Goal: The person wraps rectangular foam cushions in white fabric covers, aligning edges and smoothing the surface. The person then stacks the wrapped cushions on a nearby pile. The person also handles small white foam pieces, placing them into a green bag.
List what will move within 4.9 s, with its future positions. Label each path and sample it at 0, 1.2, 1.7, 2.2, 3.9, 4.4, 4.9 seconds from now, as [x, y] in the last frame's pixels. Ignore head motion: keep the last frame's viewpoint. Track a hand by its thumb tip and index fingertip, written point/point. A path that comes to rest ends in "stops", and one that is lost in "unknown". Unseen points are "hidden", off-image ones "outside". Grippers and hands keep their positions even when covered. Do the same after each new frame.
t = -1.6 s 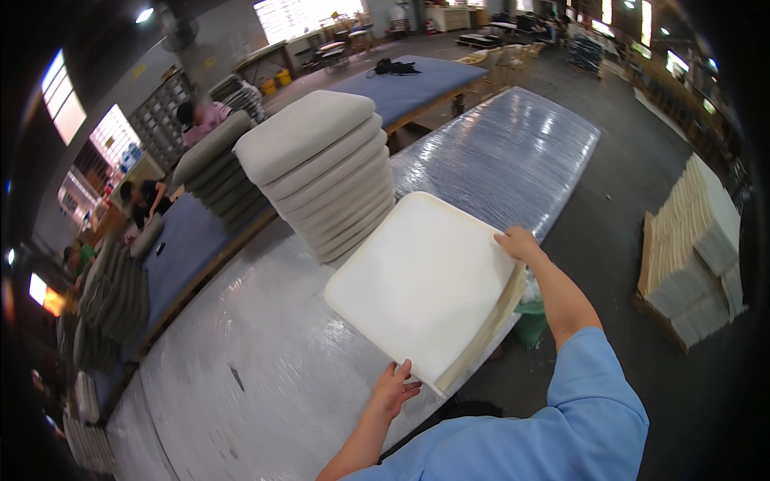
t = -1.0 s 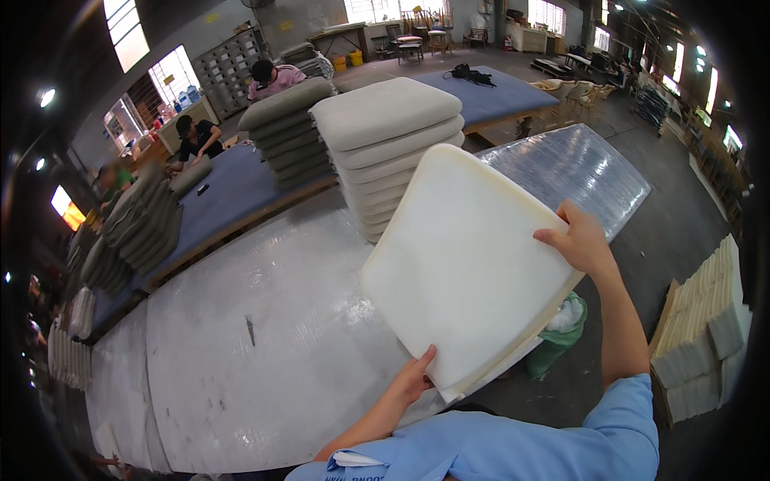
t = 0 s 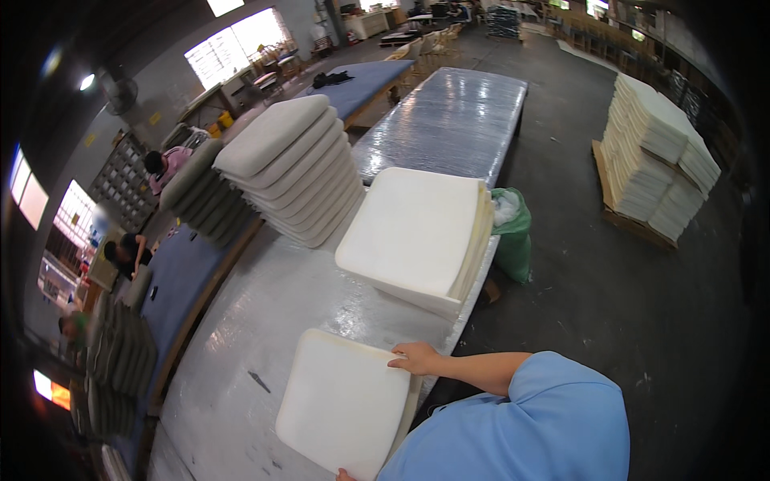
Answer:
white fiber stuffing tuft: hidden [503, 212] [500, 206] [507, 178] [383, 326] [367, 387] [363, 397]
left hand: [344, 463]/[346, 461] [448, 299]/[422, 283] [449, 301]/[424, 289] [443, 294]/[425, 285] [388, 335]/[396, 328] [361, 378]/[368, 376] [363, 391]/[369, 392]
right hand: [389, 364]/[396, 353] [510, 206]/[513, 204] [507, 205]/[508, 198] [517, 173]/[516, 174] [380, 306]/[384, 311] [357, 366]/[364, 366] [355, 377]/[365, 376]

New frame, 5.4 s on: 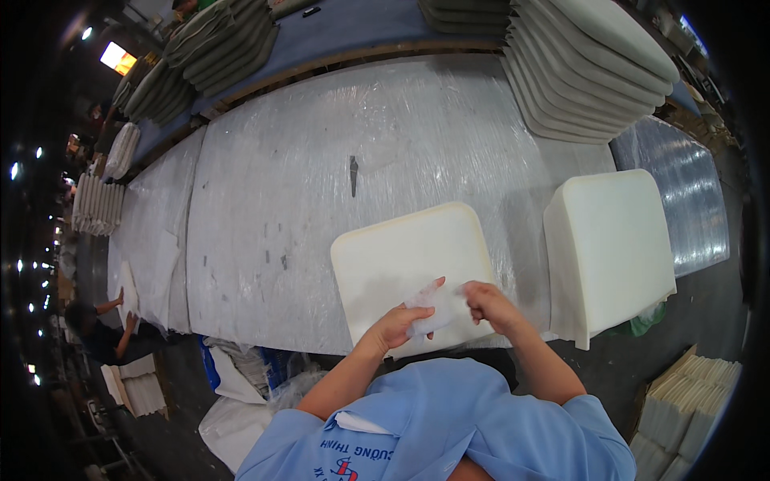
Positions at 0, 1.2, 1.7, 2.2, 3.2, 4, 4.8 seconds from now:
white fiber stuffing tuft: [436, 308] [453, 221] [465, 213] [460, 209] [460, 215] [469, 218] [469, 218]
left hand: [433, 307]/[444, 288] [433, 242]/[435, 233] [458, 238]/[453, 209] [452, 234]/[450, 196] [453, 230]/[440, 218] [449, 224]/[437, 184] [590, 278]/[575, 257]
right hand: [465, 294]/[459, 294] [464, 217]/[473, 209] [478, 205]/[474, 215] [474, 206]/[464, 211] [484, 218]/[480, 215] [490, 330]/[488, 319] [634, 307]/[632, 310]

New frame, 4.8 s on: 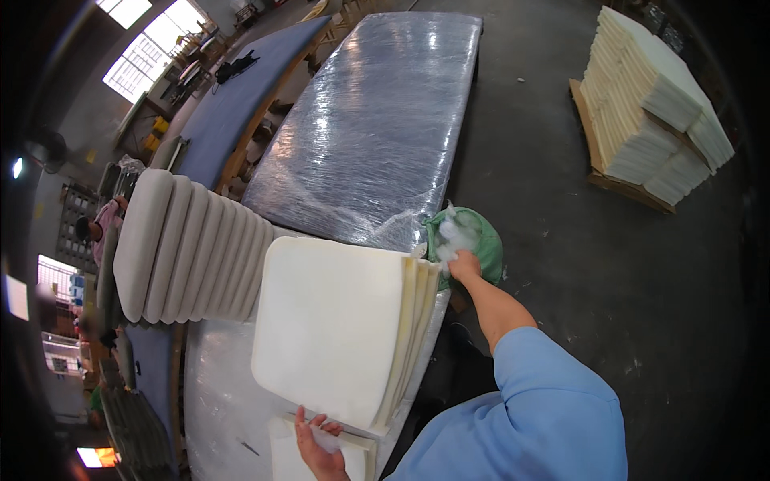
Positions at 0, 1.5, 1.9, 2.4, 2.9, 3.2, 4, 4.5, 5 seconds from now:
white fiber stuffing tuft: [450, 253] [362, 238] [350, 285] [356, 341] [335, 421] [356, 413] [336, 464] [297, 477] [296, 469]
left hand: [305, 423]/[300, 408] [360, 229]/[360, 232] [349, 277]/[349, 277] [340, 348]/[344, 349] [326, 432]/[328, 423] [342, 422]/[340, 411] outside/[326, 473] outside outside
right hand: [451, 256]/[457, 253] [453, 237]/[453, 222] [445, 249]/[447, 241] [348, 323]/[350, 336] [394, 378]/[394, 376] [452, 214]/[446, 191] [326, 473]/[325, 471] [287, 474]/[289, 473] [288, 464]/[289, 462]

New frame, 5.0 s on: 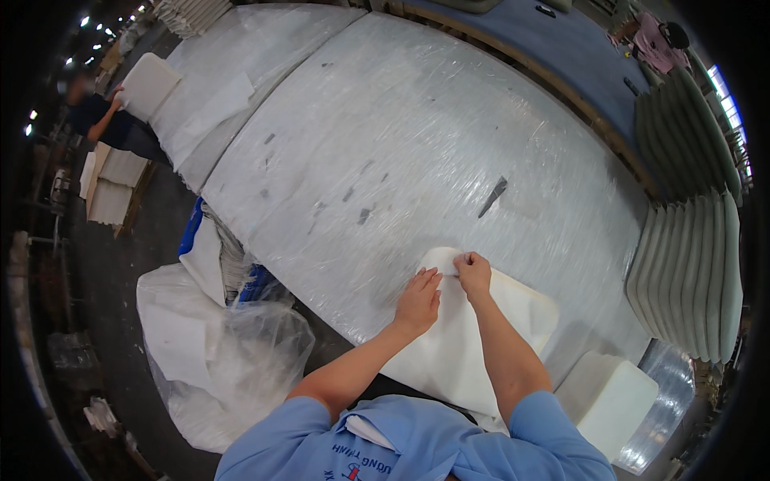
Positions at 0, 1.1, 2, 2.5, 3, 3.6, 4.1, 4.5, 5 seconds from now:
left hand: [439, 292]/[440, 274] [445, 284]/[452, 256] [419, 260]/[419, 261] [419, 247]/[420, 249] [399, 261]/[400, 264] [384, 283]/[388, 276] [447, 273]/[454, 263] [445, 272]/[454, 262] [433, 283]/[440, 274]
right hand: [457, 259]/[459, 262] [445, 272]/[456, 249] [425, 282]/[436, 252] unknown

